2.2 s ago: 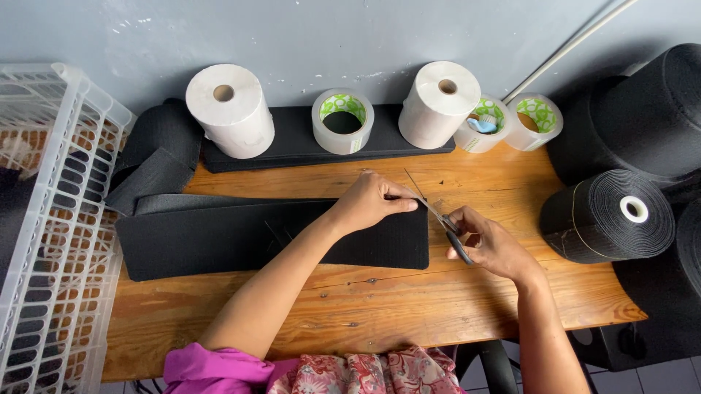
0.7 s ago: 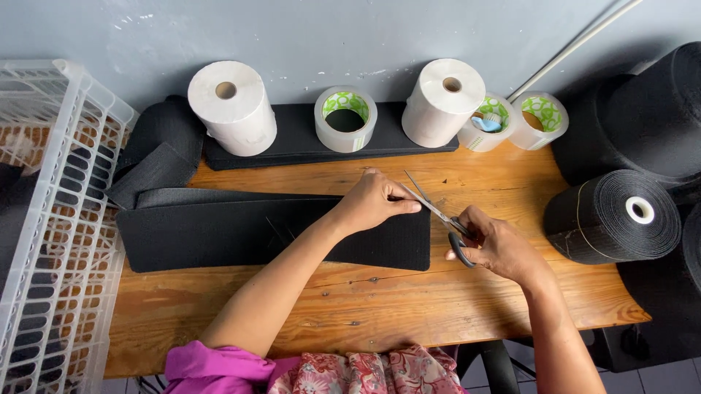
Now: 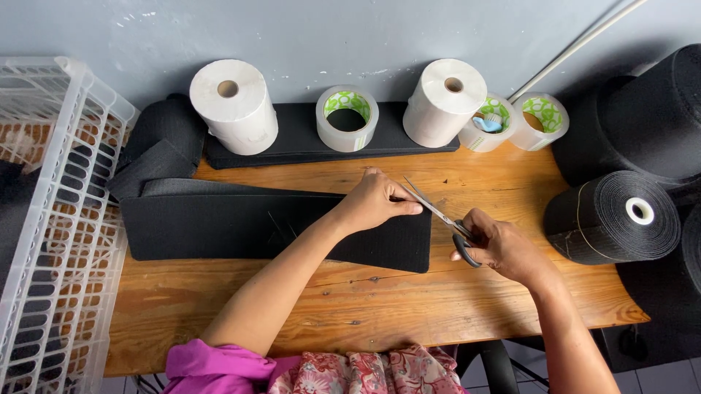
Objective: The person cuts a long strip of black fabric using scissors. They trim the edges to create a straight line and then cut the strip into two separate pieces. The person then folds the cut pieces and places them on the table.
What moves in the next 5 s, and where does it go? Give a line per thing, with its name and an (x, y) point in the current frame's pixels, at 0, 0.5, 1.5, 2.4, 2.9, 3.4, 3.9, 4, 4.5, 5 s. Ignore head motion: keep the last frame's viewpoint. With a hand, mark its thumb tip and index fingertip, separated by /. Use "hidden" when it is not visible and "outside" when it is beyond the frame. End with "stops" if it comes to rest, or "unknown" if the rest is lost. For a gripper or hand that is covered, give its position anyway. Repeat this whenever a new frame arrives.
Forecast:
black fabric strip with logo: (276, 225) (276, 226) (290, 229) (345, 207) (378, 191) (382, 193) (377, 196) (370, 197) (315, 236) (305, 241)
black-handled scissors: (451, 223) (461, 216) (482, 230) stops
left hand: (421, 207)/(424, 207) (421, 208)/(427, 206) (426, 197)/(434, 190) (287, 207)/(275, 197) (230, 187)/(226, 166) (236, 173)/(235, 169) (234, 172)/(230, 183) (227, 171)/(225, 180) (222, 162)/(211, 147) (348, 162)/(342, 159)
right hand: (451, 260)/(467, 237) (461, 248)/(476, 238) (428, 206)/(435, 206) (492, 189)/(503, 197) (537, 187)/(544, 194) (534, 189)/(539, 195) (528, 190)/(533, 195) (520, 196)/(526, 201) (436, 291)/(449, 291) (341, 349)/(372, 331)

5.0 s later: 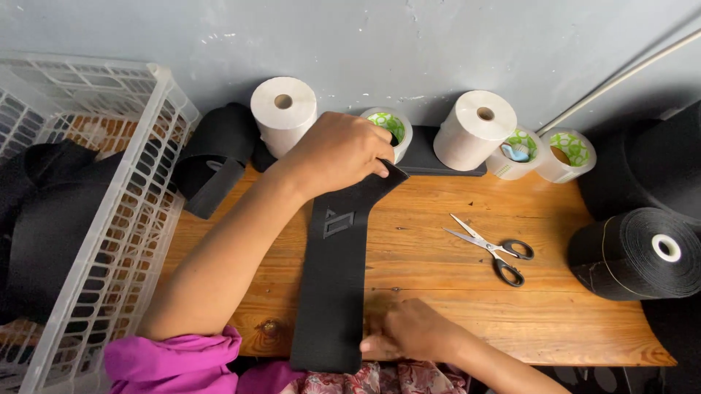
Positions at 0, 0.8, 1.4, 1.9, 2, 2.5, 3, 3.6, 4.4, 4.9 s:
black fabric strip with logo: (337, 239) (356, 226) (347, 233) (340, 255) (340, 254) (341, 256) stops
left hand: (384, 171)/(378, 168) (389, 173)/(361, 101) (328, 247)/(333, 216) (406, 175)/(404, 161) (401, 172)/(400, 173) (396, 172)/(379, 191) (396, 175)/(384, 193) (392, 182)/(393, 188) (403, 182)/(393, 197) (401, 183)/(376, 201)
right hand: (359, 349)/(388, 338) (436, 183)/(443, 190) (440, 188)/(443, 195) (422, 208)/(422, 210) (423, 208)/(425, 210) (423, 208)/(426, 211) (425, 208)/(428, 214) (432, 194)/(433, 210) (432, 189)/(432, 170) (433, 192)/(432, 184)

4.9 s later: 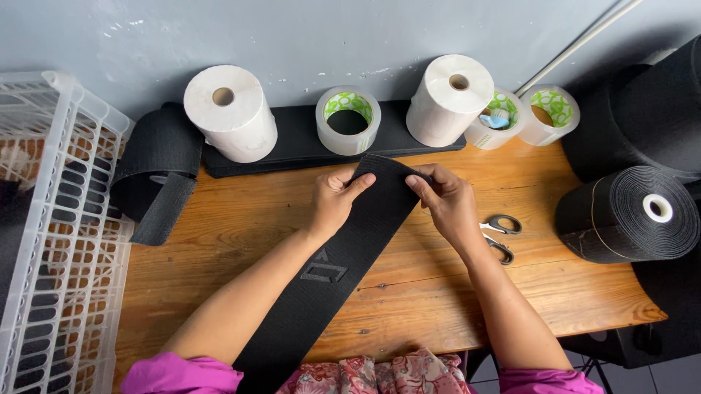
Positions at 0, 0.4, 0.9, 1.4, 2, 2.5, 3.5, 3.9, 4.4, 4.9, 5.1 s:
left hand: (373, 173)/(348, 197) (366, 174)/(367, 183) (358, 176)/(361, 172) (360, 177)/(361, 174) (365, 174)/(365, 172) (367, 167)/(367, 164) (365, 162)/(363, 168) (358, 168)/(358, 169) (359, 167)/(358, 162) (367, 166)/(366, 167) (370, 166)/(366, 174)
right hand: (410, 178)/(407, 169) (404, 175)/(403, 170) (406, 179)/(405, 191) (407, 178)/(404, 193) (404, 181)/(402, 191) (401, 188)/(398, 204) (399, 194)/(395, 199) (400, 197)/(398, 199) (401, 189)/(397, 200) (402, 195)/(399, 203) (412, 189)/(402, 197)

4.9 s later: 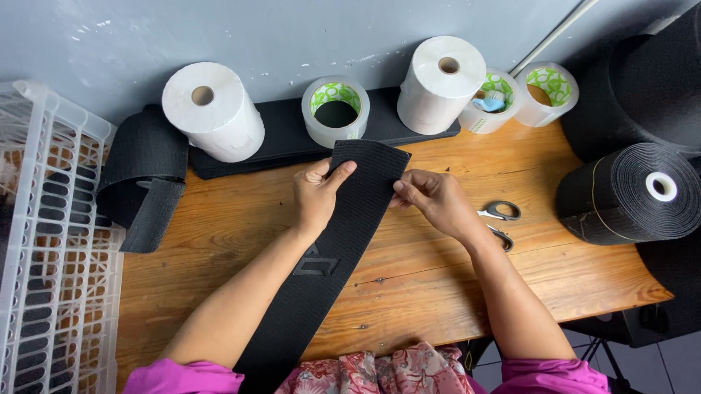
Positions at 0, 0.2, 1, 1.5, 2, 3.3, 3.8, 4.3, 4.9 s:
left hand: (357, 159)/(356, 159) (359, 159)/(356, 166) (357, 162)/(357, 158) (355, 163)/(355, 169) (353, 166)/(355, 167) (360, 158)/(364, 158) (344, 153)/(351, 155) (375, 160)/(374, 165) (377, 163)/(372, 169)
right hand: (395, 186)/(392, 195) (405, 179)/(395, 188) (398, 181)/(402, 188) (395, 179)/(402, 189) (395, 180)/(402, 184) (405, 170)/(406, 182) (403, 168)/(405, 182) (405, 169)/(407, 183) (412, 174)/(407, 188)

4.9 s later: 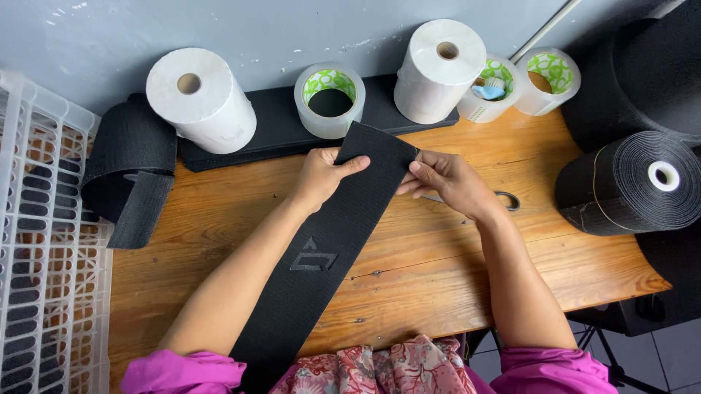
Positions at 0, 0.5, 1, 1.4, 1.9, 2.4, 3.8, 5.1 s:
black-handled scissors: (499, 201) (499, 201) (499, 201) (499, 201) (499, 201) (499, 201) (461, 203) (482, 201)
left hand: (374, 153)/(369, 158) (373, 152)/(368, 155) (364, 155)/(358, 160) (364, 155)/(357, 162) (367, 155)/(360, 159) (366, 157)/(353, 169) (362, 168)/(325, 185) (359, 166)/(334, 186)
right hand: (410, 164)/(405, 178) (405, 174)/(403, 167) (400, 174)/(395, 171) (399, 173)/(394, 171) (399, 170)/(395, 173) (399, 167)/(396, 180) (464, 207)/(467, 197) (496, 225)/(499, 211)

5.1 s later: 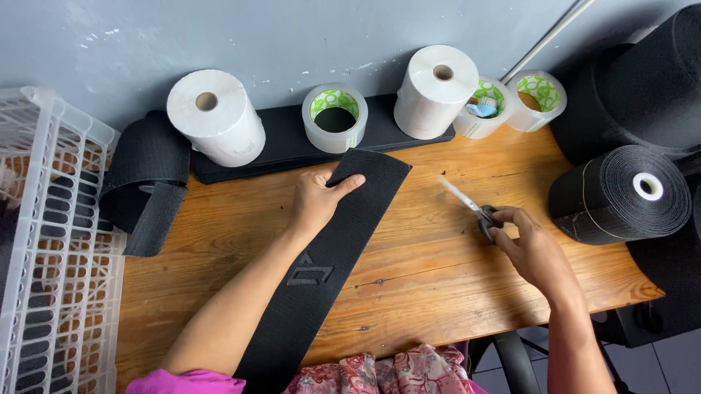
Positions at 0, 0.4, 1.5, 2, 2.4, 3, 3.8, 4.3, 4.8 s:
black-handled scissors: (478, 210) (446, 210) (415, 195) (415, 194) (416, 194) (417, 194) (420, 196) stops
left hand: (361, 177)/(337, 196) (361, 178)/(354, 185) (361, 175)/(353, 187) (359, 179)/(355, 178) (358, 181)/(354, 179) (364, 177)/(360, 176) (359, 181)/(354, 181) stops
right hand: (491, 233)/(494, 220) (438, 237)/(431, 232) (415, 224)/(400, 220) (417, 222)/(401, 221) (412, 223)/(402, 219) (411, 227)/(405, 222) (414, 232)/(412, 225) (417, 233)/(416, 225) (418, 233)/(418, 228)

